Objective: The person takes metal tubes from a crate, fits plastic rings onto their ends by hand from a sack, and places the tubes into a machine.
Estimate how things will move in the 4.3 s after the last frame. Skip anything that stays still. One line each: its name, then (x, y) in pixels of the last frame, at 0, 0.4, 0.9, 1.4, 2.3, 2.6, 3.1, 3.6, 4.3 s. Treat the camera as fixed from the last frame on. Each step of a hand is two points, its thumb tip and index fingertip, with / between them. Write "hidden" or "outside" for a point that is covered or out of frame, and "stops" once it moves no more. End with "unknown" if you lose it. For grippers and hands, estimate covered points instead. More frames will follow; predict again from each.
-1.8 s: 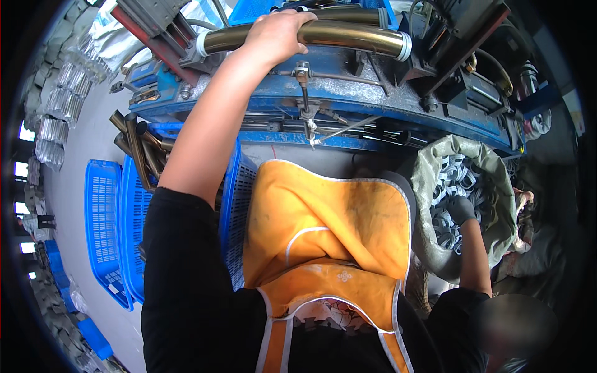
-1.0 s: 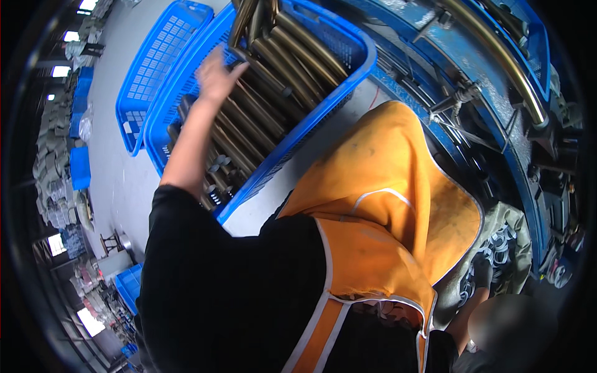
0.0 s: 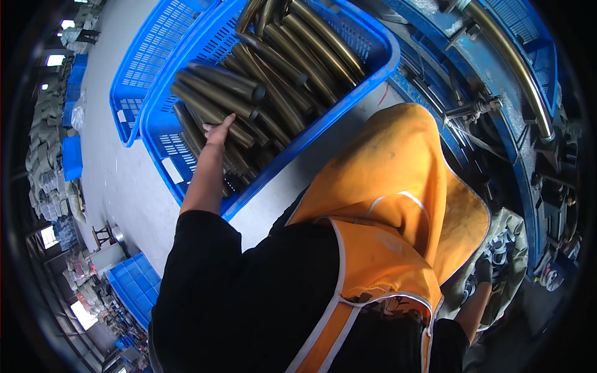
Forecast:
left hand: (233, 116)/(203, 126) (256, 113)/(219, 103) outside outside (267, 90)/(270, 77) (319, 55)/(325, 40) outside (348, 71)/(378, 66) (492, 186)/(499, 173)
right hand: (477, 258)/(479, 261) (474, 257)/(475, 260) (470, 262)/(472, 264) (471, 269)/(471, 271) (475, 259)/(473, 261) (473, 259)/(471, 262) (466, 265)/(470, 267) (471, 260)/(471, 262) (486, 313)/(489, 320)

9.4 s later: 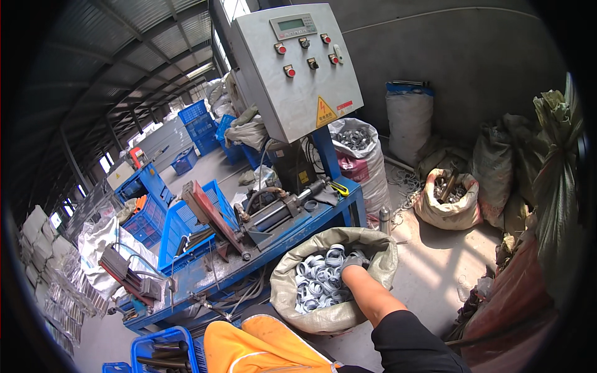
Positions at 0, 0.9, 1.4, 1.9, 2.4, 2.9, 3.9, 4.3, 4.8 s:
bronze metal tube: hidden hidden hidden hidden (159, 356) (165, 361) (188, 325) (223, 345) (234, 351)
white plastic ring: hidden hidden hidden hidden hidden hidden (255, 293) (247, 311) (247, 318)
left hand: outside outside outside/(187, 371) outside (187, 368)/(184, 362) (164, 362)/(152, 358) (185, 348)/(176, 334) (218, 358)/(216, 340) (231, 362)/(226, 346)
right hand: (346, 267)/(351, 258) (346, 276)/(352, 258) (344, 272)/(350, 259) (346, 277)/(354, 259) (335, 252)/(343, 246) (348, 256)/(350, 249) (255, 293)/(257, 281) (244, 327)/(243, 300) (243, 325)/(242, 317)

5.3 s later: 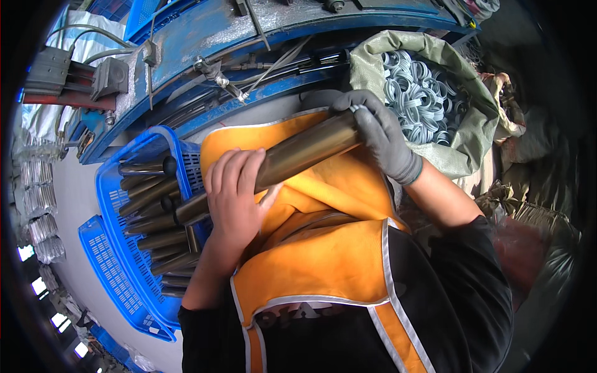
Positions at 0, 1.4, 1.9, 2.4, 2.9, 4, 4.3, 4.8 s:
bronze metal tube: (275, 166) (287, 177) (287, 173) (170, 30) (171, 22) (186, 15) stops
bronze metal tube: hidden hidden hidden hidden hidden (217, 126) (270, 170) (286, 179)
white plastic ring: (355, 109) (195, 216) (195, 219) (92, 99) (112, 73) (121, 65) stops
white plastic ring: hidden (386, 126) (347, 54) outside outside hidden hidden hidden
white plastic ring: hidden hidden hidden hidden hidden (373, 83) (372, 119) (369, 132)
left hand: (275, 190)/(266, 159) (272, 205)/(262, 167) (276, 194)/(266, 162) (183, 51)/(176, 21) (185, 43)/(163, 21) (198, 168)/(179, 142) (263, 197)/(248, 155) (280, 202)/(270, 165)
right hand: (356, 114)/(341, 109) (387, 140)/(372, 107) (373, 114)/(358, 114) (391, 95)/(405, 94) (395, 95)/(404, 96) (386, 93)/(377, 59) (365, 159)/(351, 88) (362, 143)/(352, 127)

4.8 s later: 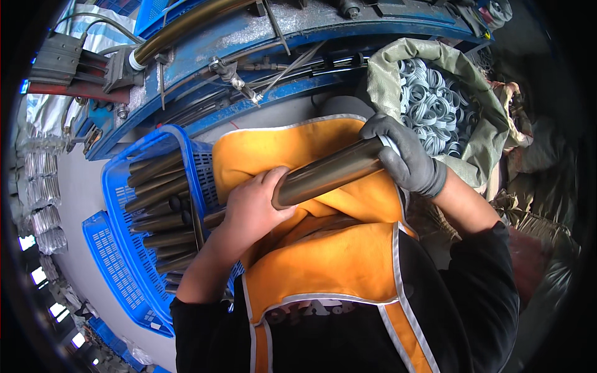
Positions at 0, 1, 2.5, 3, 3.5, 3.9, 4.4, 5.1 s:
bronze metal tube: (300, 185) (265, 162) (307, 187) (297, 175) (202, 125) (145, 80) (129, 22) (195, 19)
white plastic ring: (388, 144) (364, 144) (214, 221) (194, 215) (126, 180) (95, 159) (72, 113) (128, 68)
white plastic ring: hidden hidden hidden (383, 131) (322, 73) (299, 16) outside outside
left hand: (294, 207)/(285, 171) (215, 174)/(258, 141) (296, 205)/(289, 171) (278, 192)/(268, 160) (198, 150)/(178, 115) (167, 110)/(146, 77) (155, 49)/(142, 16) (203, 34)/(195, 4)
right hand: (380, 155)/(371, 137) (401, 117)/(398, 91) (398, 142)/(384, 135) (409, 118)/(386, 109) (412, 112)/(419, 114) (434, 103)/(434, 100) (429, 98)/(430, 98) (430, 98)/(431, 97)

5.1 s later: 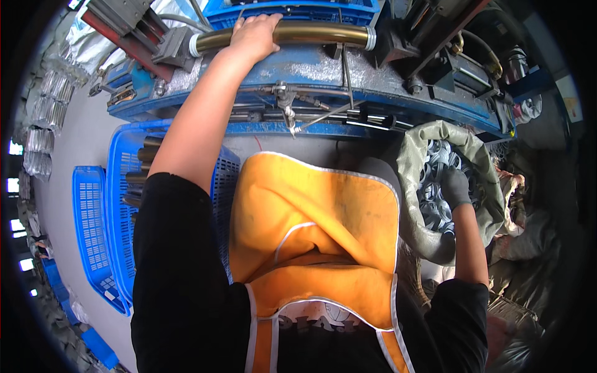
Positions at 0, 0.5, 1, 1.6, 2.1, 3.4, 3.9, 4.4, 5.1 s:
bronze metal tube: (198, 219) (198, 219) (191, 200) (310, 220) (316, 225) (301, 145) (328, 227) (328, 229) (304, 183)
white plastic ring: (195, 45) hidden hidden (209, 43) stops
white plastic ring: (370, 38) (382, 33) (382, 33) hidden hidden hidden hidden hidden hidden
white plastic ring: hidden hidden hidden (401, 202) (389, 211) hidden (220, 226) (225, 229) (193, 180)
white plastic ring: hidden hidden hidden hidden hidden hidden (417, 212) (399, 193) (375, 168)
left hand: (274, 46)/(280, 14) (199, 147)/(189, 153) (198, 198)/(193, 188) (300, 234)/(305, 197) (305, 235)/(309, 204) (251, 173)/(232, 130) (298, 241)/(302, 203) (305, 238)/(308, 208) (259, 189)/(265, 153)
right hand: (445, 177)/(445, 177) (446, 178)/(448, 177) (458, 178)/(462, 174) (405, 219)/(401, 177) (386, 217)/(379, 206) (449, 210)/(452, 208) (420, 223)/(420, 196) (411, 213)/(400, 205) (437, 170)/(446, 170)

